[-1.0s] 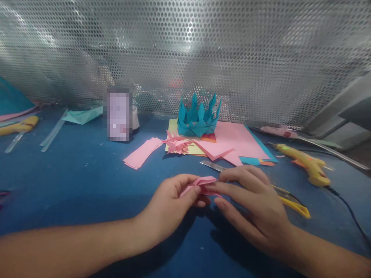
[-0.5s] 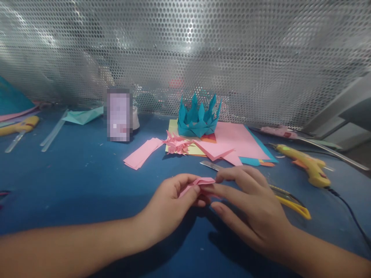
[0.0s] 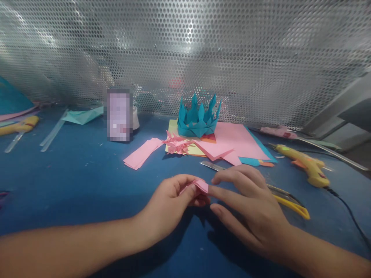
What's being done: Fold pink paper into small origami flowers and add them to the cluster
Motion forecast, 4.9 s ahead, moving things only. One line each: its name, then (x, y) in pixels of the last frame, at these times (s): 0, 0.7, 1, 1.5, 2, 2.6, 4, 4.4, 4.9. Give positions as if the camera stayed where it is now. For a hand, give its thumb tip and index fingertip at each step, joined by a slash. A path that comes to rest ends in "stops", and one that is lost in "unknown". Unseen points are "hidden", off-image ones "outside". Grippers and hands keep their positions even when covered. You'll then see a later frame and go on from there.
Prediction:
folded pink paper flower: (199, 185) (204, 189) (203, 197) (201, 198) (203, 199) (204, 200) (200, 205) (202, 202) (204, 203)
left hand: (204, 183)/(208, 187) (209, 182)/(209, 188) (210, 194)/(205, 198) (206, 190)/(207, 193) (208, 191)/(201, 198) (210, 196)/(200, 197) (208, 196)/(200, 207) (208, 193)/(202, 204) (213, 199)/(204, 206)
right hand: (216, 203)/(208, 196) (212, 195)/(215, 189) (213, 202)/(212, 204) (211, 196)/(210, 199) (211, 199)/(207, 201) (211, 196)/(214, 209) (207, 206)/(205, 210) (209, 203)/(206, 208) (214, 205)/(213, 208)

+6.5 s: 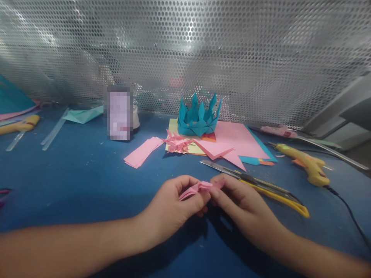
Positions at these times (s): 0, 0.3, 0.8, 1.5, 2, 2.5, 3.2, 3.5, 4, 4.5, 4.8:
folded pink paper flower: (202, 187) (202, 188) (202, 195) (207, 198) (207, 202) (212, 205) (220, 213) (219, 212) (216, 209) (209, 196) (209, 199)
left hand: (213, 191)/(206, 197) (213, 191)/(204, 196) (209, 203)/(206, 202) (211, 208)/(206, 209) (208, 185)/(205, 195) (214, 189)/(206, 192) (223, 203)/(212, 203) (221, 199)/(211, 201) (221, 196)/(212, 199) (207, 183)/(206, 188) (207, 185)/(207, 190)
right hand: (209, 190)/(211, 201) (207, 193)/(209, 200) (214, 197)/(206, 192) (215, 202)/(212, 198) (217, 192)/(209, 172) (216, 190)/(214, 175) (218, 196)/(218, 182) (216, 194)/(217, 177) (214, 193)/(216, 176) (204, 192)/(213, 195) (205, 193)/(215, 201)

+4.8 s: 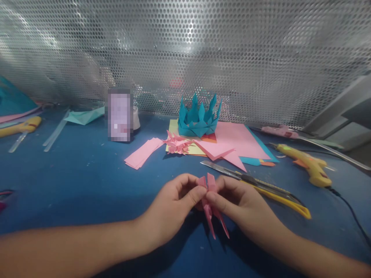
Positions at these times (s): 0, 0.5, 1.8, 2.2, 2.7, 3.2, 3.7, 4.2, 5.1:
folded pink paper flower: (209, 201) (205, 204) (206, 206) (207, 200) (208, 198) (204, 192) (201, 192) (202, 194) (208, 193)
left hand: (207, 187)/(207, 192) (204, 185)/(201, 198) (209, 184)/(200, 188) (209, 190)/(204, 194) (215, 212)/(211, 191) (211, 199)/(206, 186) (206, 196)/(202, 184) (208, 199)/(201, 190) (209, 194)/(206, 191)
right hand: (204, 194)/(215, 203) (201, 203)/(213, 208) (207, 197)/(207, 211) (206, 192)/(213, 205) (209, 187)/(219, 190) (210, 189)/(212, 189) (208, 198)/(206, 196) (207, 204)/(205, 200) (217, 192)/(216, 196)

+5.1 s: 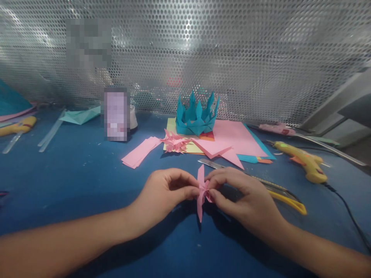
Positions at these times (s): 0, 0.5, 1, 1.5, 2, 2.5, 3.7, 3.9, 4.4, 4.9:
folded pink paper flower: (202, 191) (204, 191) (200, 198) (202, 201) (202, 201) (201, 203) (203, 210) (202, 209) (202, 203) (203, 203)
left hand: (203, 192)/(200, 189) (204, 195)/(202, 188) (196, 193)/(199, 199) (206, 208)/(200, 204) (197, 201)/(197, 202) (193, 203)/(202, 206) (196, 202)/(194, 206) (198, 201)/(195, 206) (201, 200)/(201, 200) (201, 200)/(203, 200)
right hand: (211, 190)/(210, 194) (211, 190)/(209, 195) (209, 195)/(207, 201) (207, 194)/(205, 200) (209, 195)/(206, 201) (206, 201)/(205, 205) (206, 206)/(208, 210) (206, 205)/(207, 209) (206, 200)/(211, 206) (210, 200)/(207, 201)

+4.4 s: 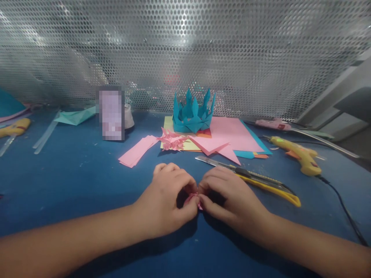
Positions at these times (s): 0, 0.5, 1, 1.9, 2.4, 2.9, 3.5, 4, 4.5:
right hand: (200, 196)/(205, 202) (204, 196)/(201, 196) (203, 195)/(201, 199) (199, 189)/(202, 183) (198, 189)/(206, 183) (199, 188)/(203, 182) (200, 192)/(204, 185) (196, 189)/(203, 180) (199, 185)/(205, 178)

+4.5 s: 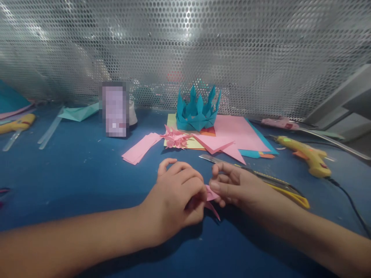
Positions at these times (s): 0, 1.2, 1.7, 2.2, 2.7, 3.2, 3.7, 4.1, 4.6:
folded pink paper flower: (210, 197) (205, 193) (202, 195) (201, 193) (202, 201) (203, 206) (204, 204) (204, 203) (196, 198)
left hand: (197, 194)/(203, 199) (201, 193)/(203, 194) (202, 194)/(200, 195) (201, 193)/(200, 195) (202, 196)/(202, 199) (205, 199)/(204, 203) (203, 196)/(202, 201) (204, 199)/(205, 202) (193, 188)/(191, 191)
right hand: (208, 185)/(214, 177) (208, 189)/(213, 179) (208, 193)/(206, 196) (208, 188)/(203, 193) (207, 196)/(206, 201) (207, 201)/(207, 205) (207, 194)/(210, 200) (207, 199)/(210, 202) (199, 202)/(206, 203)

